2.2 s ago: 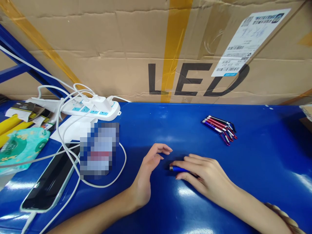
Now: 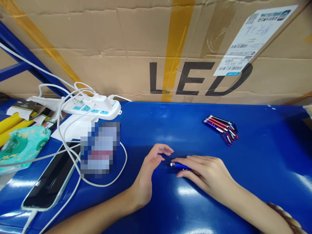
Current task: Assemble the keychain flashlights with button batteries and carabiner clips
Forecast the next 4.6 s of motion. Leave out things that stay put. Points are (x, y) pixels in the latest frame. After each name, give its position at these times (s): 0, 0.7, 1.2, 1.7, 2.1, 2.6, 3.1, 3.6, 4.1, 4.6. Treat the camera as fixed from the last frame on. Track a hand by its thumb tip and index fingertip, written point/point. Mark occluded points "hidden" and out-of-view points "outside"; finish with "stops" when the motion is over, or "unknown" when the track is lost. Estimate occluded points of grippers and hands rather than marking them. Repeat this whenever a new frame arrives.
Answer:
blue keychain flashlight: (180, 166) (182, 168) (183, 170) (181, 166) (181, 167) (182, 154) (209, 128) (213, 128) (178, 172) (180, 159)
bunch of keychain flashlights with carabiners: (221, 128) (221, 128) (221, 128) (221, 128) (221, 128) (221, 128) (221, 128) (220, 122) (174, 163) (175, 150)
left hand: (159, 153)/(172, 154) (160, 153)/(172, 153) (160, 153)/(172, 153) (160, 153)/(172, 153) (161, 153)/(172, 153) (162, 153)/(173, 152) (162, 152)/(170, 153) (164, 157)/(172, 156) (165, 157)/(171, 149) (173, 159)/(176, 143)
right hand: (179, 173)/(172, 164) (181, 170)/(172, 164) (179, 175)/(176, 168) (179, 173)/(172, 162) (181, 171)/(175, 164) (186, 154)/(176, 148) (214, 130)/(211, 127) (210, 127)/(215, 119) (176, 176)/(169, 154) (181, 161)/(181, 155)

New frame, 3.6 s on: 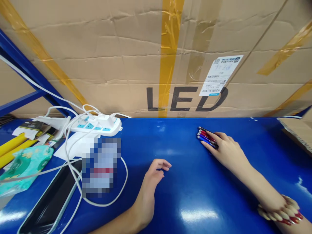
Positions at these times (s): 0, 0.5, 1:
blue keychain flashlight: (206, 140) (177, 185) (178, 171)
bunch of keychain flashlights with carabiners: (209, 136) (170, 174) (171, 162)
left hand: (163, 170)/(170, 169) (164, 170)/(168, 163) (172, 172)/(173, 156)
right hand: (203, 140)/(207, 132) (175, 190)/(167, 168) (178, 173)/(178, 168)

